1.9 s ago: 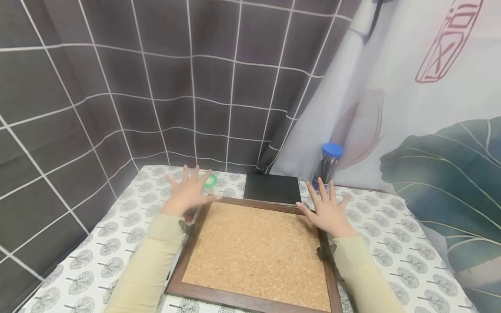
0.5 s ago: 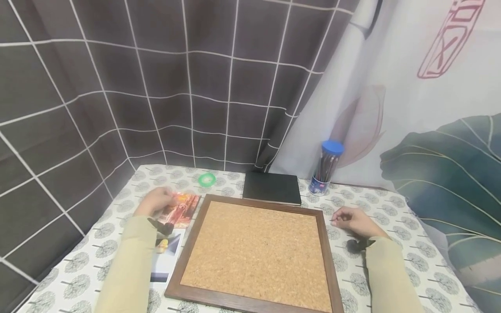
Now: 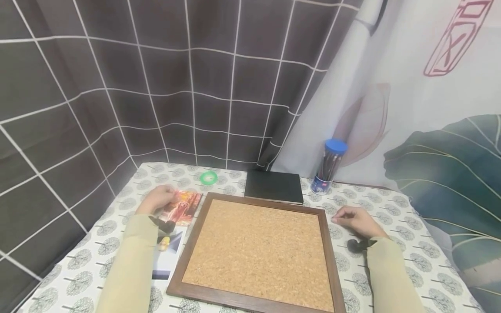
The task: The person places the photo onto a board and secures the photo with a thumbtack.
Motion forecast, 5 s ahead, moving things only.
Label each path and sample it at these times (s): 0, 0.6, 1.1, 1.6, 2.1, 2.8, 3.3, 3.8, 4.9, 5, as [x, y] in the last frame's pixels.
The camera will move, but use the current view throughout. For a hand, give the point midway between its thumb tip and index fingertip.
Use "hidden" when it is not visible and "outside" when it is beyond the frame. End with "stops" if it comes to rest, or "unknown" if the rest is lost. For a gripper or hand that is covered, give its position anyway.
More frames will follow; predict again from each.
orange-red dog photo: [182, 208] [180, 206] [181, 195] [184, 185] [189, 181] [198, 183] [216, 201] [227, 220] [226, 230] [225, 230]
small thumbtack: hidden [331, 211] [336, 207] [335, 208] [335, 208] [335, 208] [335, 207] [335, 208] [315, 205] [299, 205]
left hand: [178, 199] [178, 196] [173, 176] [175, 169] [181, 162] [189, 161] [215, 179] [226, 199] [226, 209] [226, 210]
right hand: [337, 221] [337, 213] [341, 208] [340, 208] [340, 208] [340, 208] [340, 208] [340, 208] [317, 206] [302, 206]

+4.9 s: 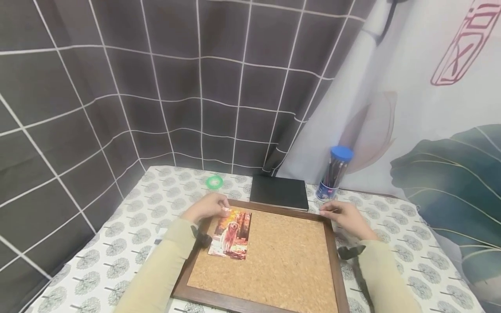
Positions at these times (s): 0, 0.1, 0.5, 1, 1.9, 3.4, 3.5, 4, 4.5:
small thumbtack: [320, 211] [304, 210] [242, 209] [239, 207] stops
right hand: [323, 212] [308, 212] [246, 211] [242, 208] [240, 214] stops

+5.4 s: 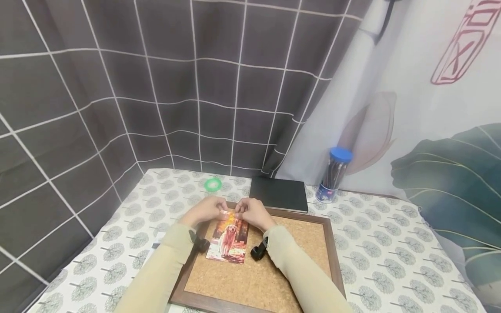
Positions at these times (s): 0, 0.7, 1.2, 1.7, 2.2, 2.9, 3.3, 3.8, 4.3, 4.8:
orange-red dog photo: [229, 237] [228, 238] [228, 238] [229, 238] [228, 238] [228, 239] [232, 240] [238, 246] stops
left hand: [229, 217] [229, 217] [230, 217] [230, 217] [228, 215] [225, 216] [226, 215] [172, 220] [168, 240] [167, 237]

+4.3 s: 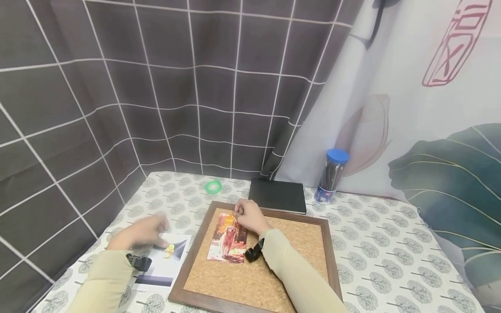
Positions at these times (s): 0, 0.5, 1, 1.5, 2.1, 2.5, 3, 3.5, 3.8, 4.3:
white-bordered photo of yellow figure: [164, 259] [164, 256] [180, 213] [225, 229] [273, 245] stops
small thumbtack: hidden hidden hidden hidden hidden hidden [340, 229] [341, 222] [344, 222] [327, 214]
left hand: [169, 240] [167, 237] [173, 196] unknown

